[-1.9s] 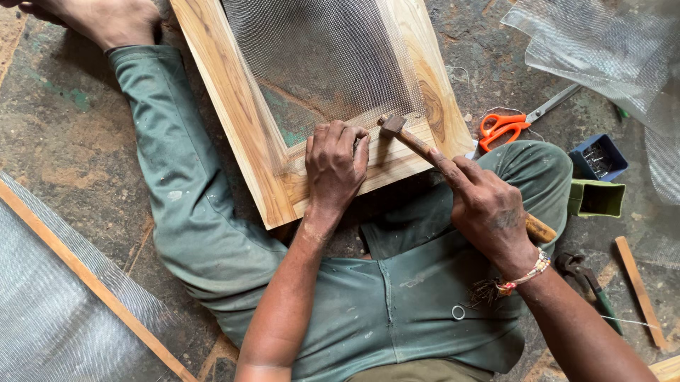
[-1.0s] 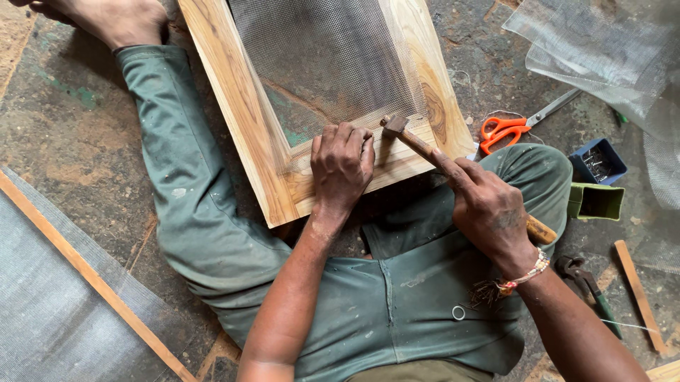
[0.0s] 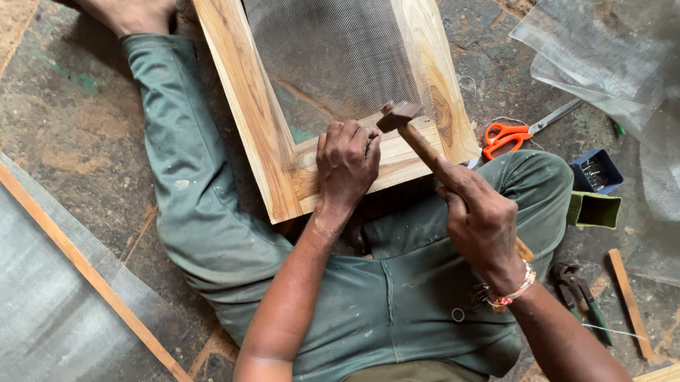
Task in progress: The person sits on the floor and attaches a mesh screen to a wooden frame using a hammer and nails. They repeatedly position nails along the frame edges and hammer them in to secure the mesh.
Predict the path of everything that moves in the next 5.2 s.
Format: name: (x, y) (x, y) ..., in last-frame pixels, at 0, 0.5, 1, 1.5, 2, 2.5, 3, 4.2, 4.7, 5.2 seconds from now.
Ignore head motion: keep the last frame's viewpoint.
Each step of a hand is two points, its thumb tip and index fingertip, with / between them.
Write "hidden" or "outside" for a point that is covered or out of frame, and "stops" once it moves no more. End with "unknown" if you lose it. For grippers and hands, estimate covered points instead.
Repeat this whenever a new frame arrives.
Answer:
hammer with wooden handle: (442, 167) (441, 166) (440, 165) (442, 179) (443, 180) (442, 178) (444, 189) (466, 182) stops
left hand: (376, 138)/(369, 135) (373, 143)/(368, 129) (359, 116)/(364, 92) outside outside outside (379, 150)/(374, 143) (385, 143)/(382, 136) stops
right hand: (453, 186)/(442, 156) (458, 189)/(443, 155) (456, 186)/(439, 157) (448, 200)/(443, 170) (447, 202)/(443, 171) (450, 196)/(441, 167) (452, 208)/(442, 177) (474, 199)/(462, 166) stops

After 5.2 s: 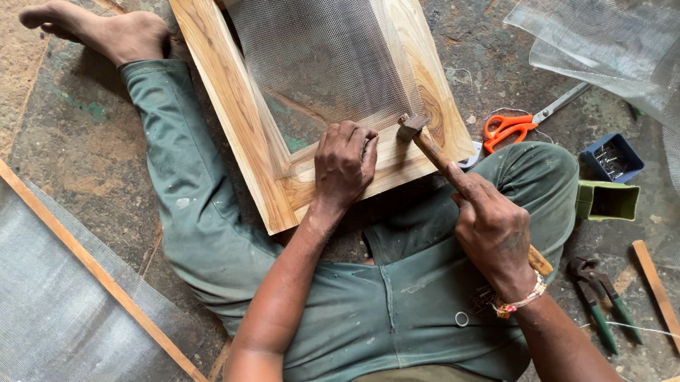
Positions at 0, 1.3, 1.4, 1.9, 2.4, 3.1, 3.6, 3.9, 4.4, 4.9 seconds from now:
hammer with wooden handle: (456, 177) (440, 173) (446, 171) (420, 183) (427, 181) (422, 184) (419, 190) (424, 189) (454, 181) (459, 173)
left hand: (374, 139)/(370, 134) (374, 142)/(365, 136) (375, 159)/(361, 141) (384, 200)/(360, 155) (382, 200)/(360, 157) (386, 199)/(363, 167) (386, 199)/(363, 168) (388, 199)/(364, 168) (386, 198)/(355, 159) (429, 283)/(429, 275)
right hand: (464, 195)/(451, 162) (451, 192)/(437, 161) (454, 189)/(448, 160) (430, 206)/(424, 172) (438, 201)/(433, 174) (431, 206)/(426, 175) (432, 207)/(417, 180) (441, 209)/(420, 181) (462, 197)/(448, 171) (464, 189)/(454, 165)

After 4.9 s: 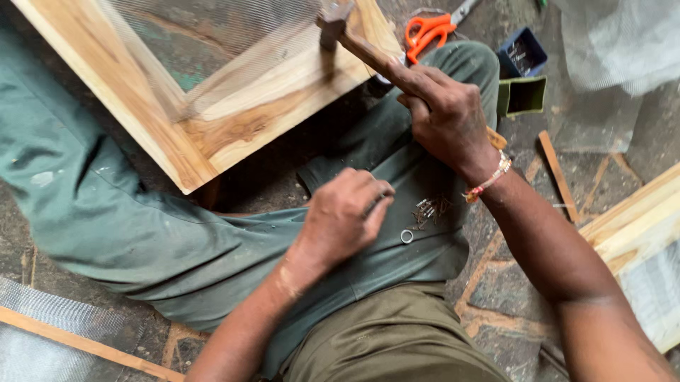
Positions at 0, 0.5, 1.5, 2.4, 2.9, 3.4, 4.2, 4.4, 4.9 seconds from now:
hammer with wooden handle: (398, 74) (398, 71) (399, 69) (398, 74) (396, 142) (392, 114) (391, 113) (391, 116) (414, 120)
small metal nail: hidden hidden (418, 209) hidden hidden hidden (266, 161) (265, 163) (250, 140)
left hand: (386, 201)/(385, 192) (409, 220)/(407, 217) (413, 217)/(417, 208) (411, 237)/(421, 226) (395, 177)/(402, 165) (318, 188)/(320, 175) (263, 164)/(257, 159) (263, 166)/(255, 157) (249, 159)/(240, 151)
right hand: (405, 94)/(392, 63) (407, 92)/(391, 58) (413, 89)/(391, 52) (412, 93)/(392, 63) (396, 149)/(382, 125) (394, 137)/(387, 108) (399, 130)/(389, 106) (401, 133)/(392, 105) (420, 124)/(409, 105)

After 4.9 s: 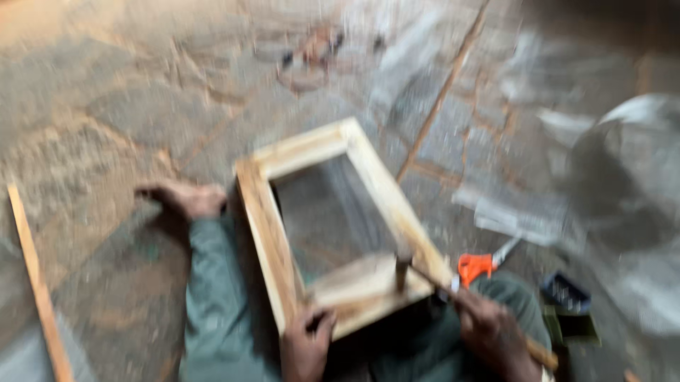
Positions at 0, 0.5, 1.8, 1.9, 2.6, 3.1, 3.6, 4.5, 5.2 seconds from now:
hammer with wooden handle: (457, 299) (443, 284) (395, 296) (396, 296) (394, 298) (395, 299) (396, 297) (382, 298) (377, 300)
small metal nail: (334, 300) (328, 276) (327, 282) (328, 283) (331, 282) (335, 282) stops
left hand: (332, 313)/(326, 307) (327, 279)/(325, 276) (325, 283)/(325, 280) (325, 286)/(324, 282) (330, 282)/(329, 280) (334, 284)/(332, 282) (336, 283)/(334, 280) (339, 282)/(334, 281) (362, 333)/(323, 293)
right hand: (463, 303)/(451, 287) (448, 295)/(434, 274) (411, 308)/(385, 285) (411, 309)/(385, 286) (410, 311)/(385, 288) (410, 310)/(386, 288) (412, 309)/(387, 287) (399, 311)/(378, 289) (397, 317)/(377, 293)

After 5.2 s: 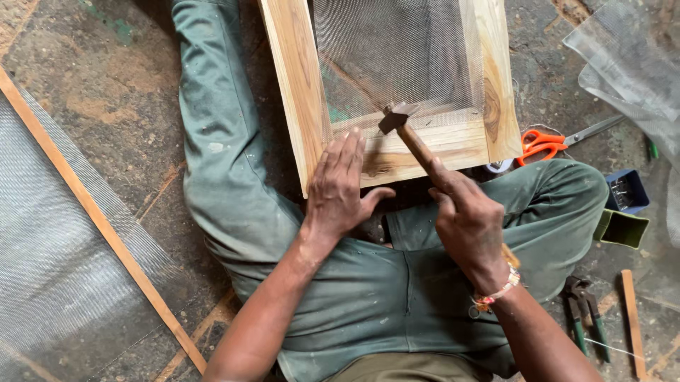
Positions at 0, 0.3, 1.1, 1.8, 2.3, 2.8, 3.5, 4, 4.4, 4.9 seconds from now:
hammer with wooden handle: (431, 167) (425, 168) (423, 170) (438, 164) (455, 170) (515, 172) (529, 183) stops
small metal nail: hidden hidden hidden hidden hidden hidden (508, 287) (489, 297) (420, 252) (336, 153)
left hand: (393, 194)/(359, 138) (377, 189)/(361, 139) (377, 187)/(362, 140) (377, 185)/(360, 140) (380, 184)/(357, 137) (374, 187)/(348, 140) (375, 188)/(352, 144) (375, 192)/(346, 145) (415, 260)/(414, 243) (331, 157)/(334, 150)
right hand: (448, 191)/(437, 159) (439, 194)/(433, 160) (430, 196)/(432, 162) (440, 176)/(436, 152) (461, 184)/(455, 164) (518, 196)/(529, 165) (512, 294)/(515, 281) (494, 300)/(500, 291) (437, 252)/(433, 249) (466, 224)/(472, 214)

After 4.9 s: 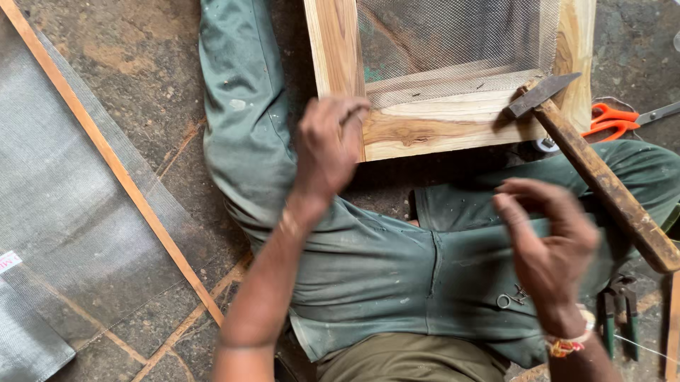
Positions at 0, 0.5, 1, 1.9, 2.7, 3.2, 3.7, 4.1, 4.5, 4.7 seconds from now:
hammer with wooden handle: (590, 161) (582, 163) (580, 162) (578, 158) (581, 152) (457, 142) (434, 138) (440, 133) (430, 132) (429, 133)
small metal nail: (368, 107) (374, 103) (377, 104) (370, 93) (372, 95) (370, 96) stops
left hand: (361, 111)/(365, 103) (368, 107)/(377, 93) (366, 108)/(376, 97) (372, 94)/(359, 85) (374, 99)/(369, 88) (370, 98)/(360, 89) (368, 95)/(353, 78) (350, 86)/(335, 70) (355, 78)/(312, 45) (350, 81)/(318, 44)
right hand: (504, 200)/(513, 190) (553, 197)/(595, 177) (549, 195)/(593, 174) (549, 195)/(595, 171) (569, 169)/(595, 156) (457, 157)/(466, 115) (435, 157)/(423, 119) (438, 150)/(432, 115) (438, 153)/(425, 118) (439, 151)/(427, 119)

